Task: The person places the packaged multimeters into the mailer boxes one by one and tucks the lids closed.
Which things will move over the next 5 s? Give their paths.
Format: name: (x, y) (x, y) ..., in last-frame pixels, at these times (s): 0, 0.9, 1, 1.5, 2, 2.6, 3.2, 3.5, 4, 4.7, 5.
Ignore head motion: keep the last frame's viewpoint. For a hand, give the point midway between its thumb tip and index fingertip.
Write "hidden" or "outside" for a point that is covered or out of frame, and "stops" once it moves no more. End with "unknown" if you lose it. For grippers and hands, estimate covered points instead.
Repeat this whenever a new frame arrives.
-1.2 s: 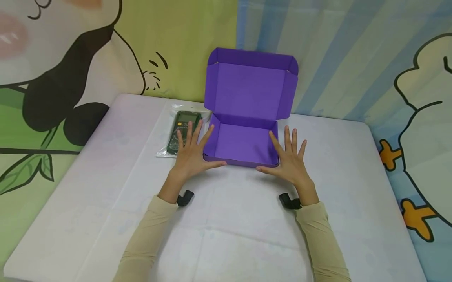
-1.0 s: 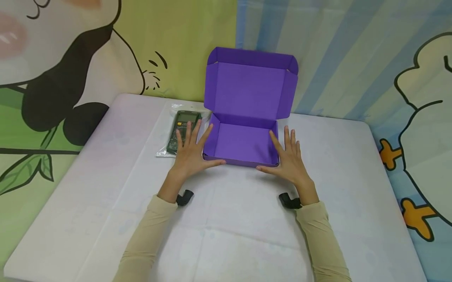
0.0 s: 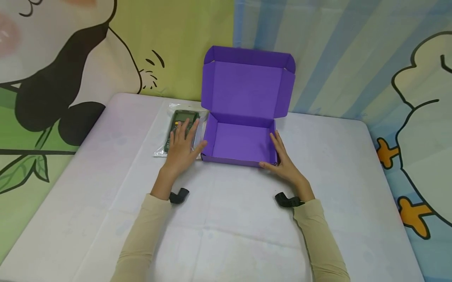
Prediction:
green multimeter in plastic bag: (180, 129) (180, 129) (182, 130) (182, 130) (183, 131) (182, 131) (181, 132) (181, 132) (177, 132) (173, 134) (172, 135)
left hand: (200, 130) (191, 134) (191, 134) (191, 135) (189, 135) (186, 135) (184, 135) (183, 135) (180, 134) (176, 137) (175, 139)

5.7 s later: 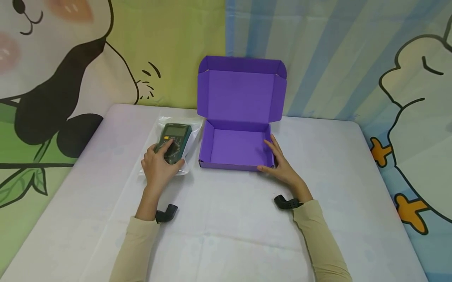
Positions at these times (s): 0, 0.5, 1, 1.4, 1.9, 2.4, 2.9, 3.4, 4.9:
green multimeter in plastic bag: (172, 145) (173, 146) (178, 148) (186, 149) (194, 150) (202, 150) (206, 154) (211, 152) (226, 146)
left hand: (174, 150) (174, 152) (179, 155) (187, 156) (194, 157) (202, 158) (207, 161) (209, 160) (220, 152)

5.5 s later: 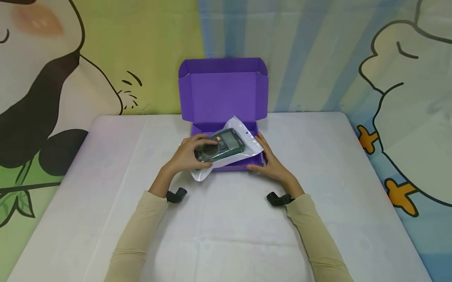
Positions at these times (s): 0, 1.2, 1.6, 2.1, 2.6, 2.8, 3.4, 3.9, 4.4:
green multimeter in plastic bag: (220, 146) (226, 143) (227, 143) (229, 142) (230, 146) (230, 146) (229, 147) (228, 146) (225, 149)
left hand: (212, 154) (216, 147) (218, 145) (219, 142) (221, 146) (221, 147) (221, 147) (224, 139) (217, 126)

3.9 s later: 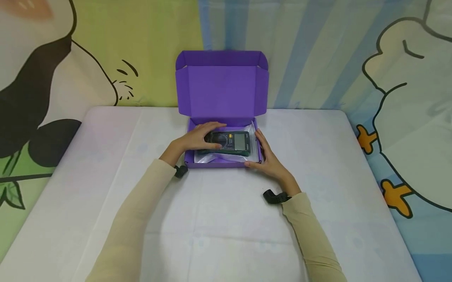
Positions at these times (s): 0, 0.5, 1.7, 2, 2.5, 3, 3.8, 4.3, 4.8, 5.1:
green multimeter in plastic bag: (226, 143) (214, 152) stops
purple mailer box: (222, 120) (222, 120) (223, 120) (224, 121) (223, 121) (223, 123) (223, 130) (223, 133) (223, 137) (222, 138)
left hand: (222, 135) (215, 121) (175, 92) (180, 95) (184, 99) (182, 102) (179, 110) (173, 113) (173, 117) (174, 120)
right hand: (250, 147) (252, 145) (265, 96) (266, 96) (261, 98) (262, 100) (266, 109) (266, 113) (268, 117) (265, 118)

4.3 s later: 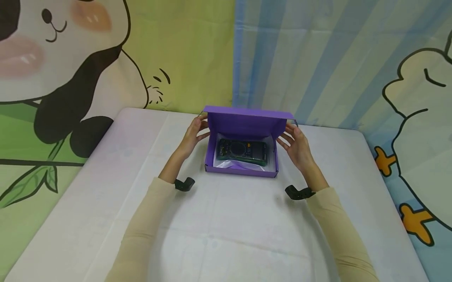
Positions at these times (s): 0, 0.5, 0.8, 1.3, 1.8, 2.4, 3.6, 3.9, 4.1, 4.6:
purple mailer box: (244, 140) (244, 144) (244, 145) (242, 148) (242, 149) (242, 150) (242, 153) stops
left hand: (202, 118) (202, 121) (203, 124) (205, 133) (205, 140) (207, 147) (208, 156) (209, 158) (209, 160) (210, 163)
right hand: (287, 124) (289, 128) (286, 129) (284, 133) (283, 136) (280, 143) (275, 156) (275, 158) stops

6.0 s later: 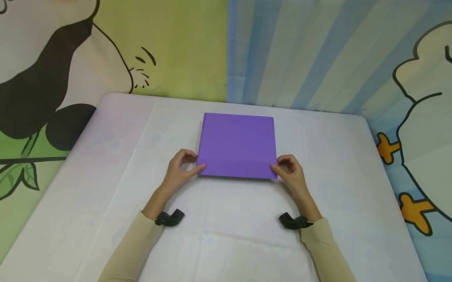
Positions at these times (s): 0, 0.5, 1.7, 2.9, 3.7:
right hand: (274, 164) (273, 173) (275, 175) (269, 168) (269, 165)

